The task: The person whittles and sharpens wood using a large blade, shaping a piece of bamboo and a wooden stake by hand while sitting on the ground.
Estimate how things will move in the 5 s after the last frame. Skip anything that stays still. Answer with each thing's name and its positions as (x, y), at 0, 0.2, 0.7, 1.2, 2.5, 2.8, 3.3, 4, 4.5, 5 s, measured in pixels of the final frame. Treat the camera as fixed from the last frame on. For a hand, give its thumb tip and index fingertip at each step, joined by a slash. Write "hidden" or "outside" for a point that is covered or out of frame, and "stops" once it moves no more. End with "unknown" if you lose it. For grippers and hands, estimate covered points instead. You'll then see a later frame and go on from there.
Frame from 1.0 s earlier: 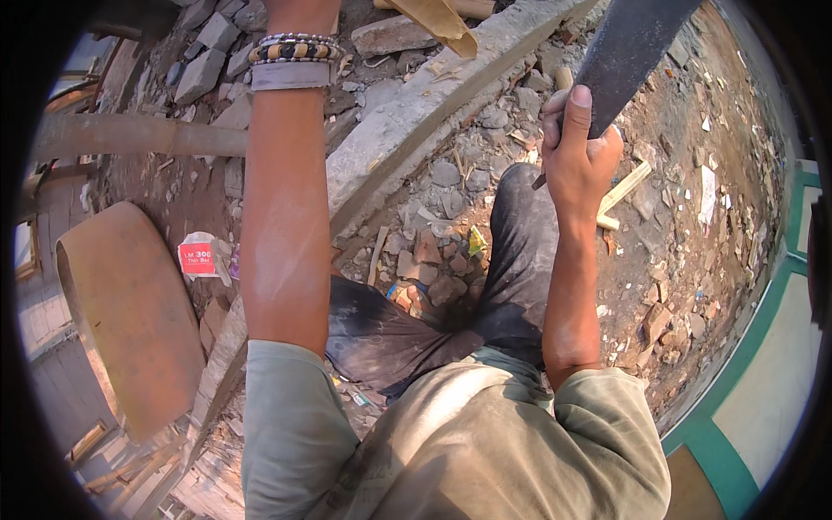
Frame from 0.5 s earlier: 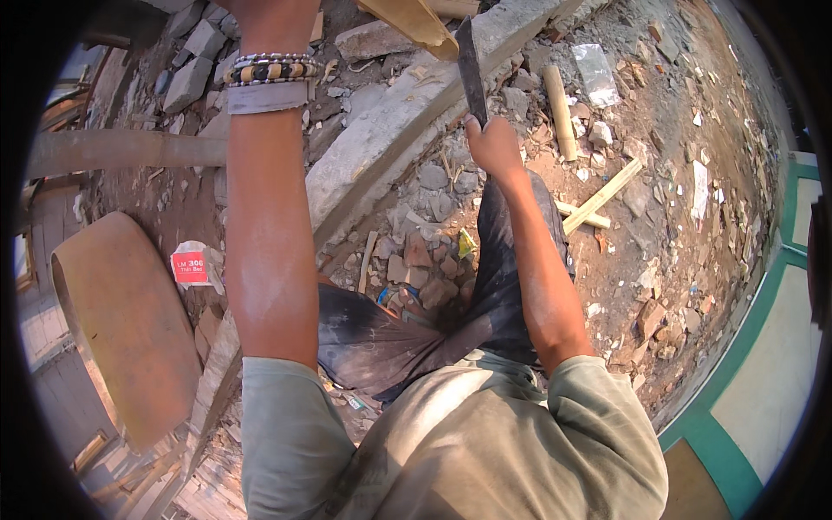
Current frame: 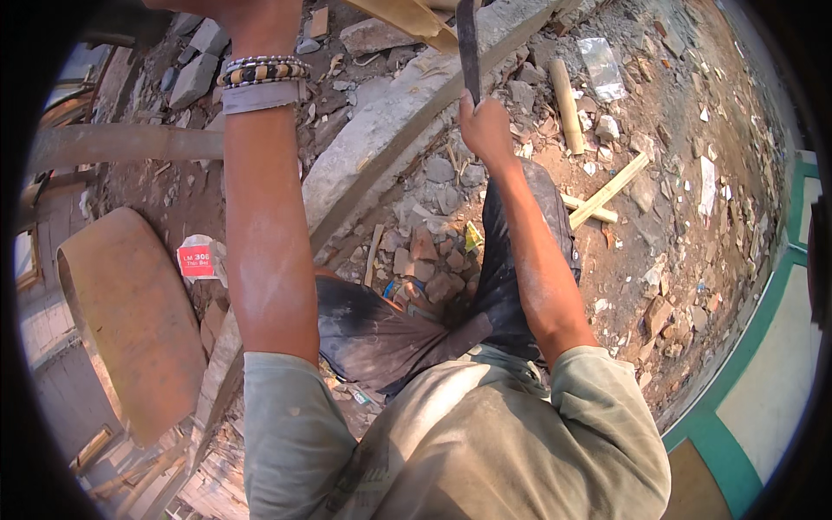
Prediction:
large machete: (468, 55) (480, 56) (528, 40) (511, 42) (460, 42) stops
sharpened bamboo stake: hidden (391, 16) (411, 0) (410, 5) (100, 389) (239, 308) (250, 299) (208, 292) hidden hidden
long split bamboo strip: (608, 191) (608, 191) (608, 191) (608, 191) (608, 191) (608, 191) (604, 196) (617, 217) hidden hidden
dark mobile phone: hidden hidden hidden hidden (273, 263) (273, 263) (273, 263) (255, 271) (529, 398) hidden
right hand: (471, 82)/(477, 101) (475, 91)/(485, 115) (498, 81)/(492, 106) (491, 79)/(489, 103) (477, 83)/(498, 100) (474, 79)/(495, 71) (590, 149)/(605, 160) (605, 233)/(607, 236) unknown

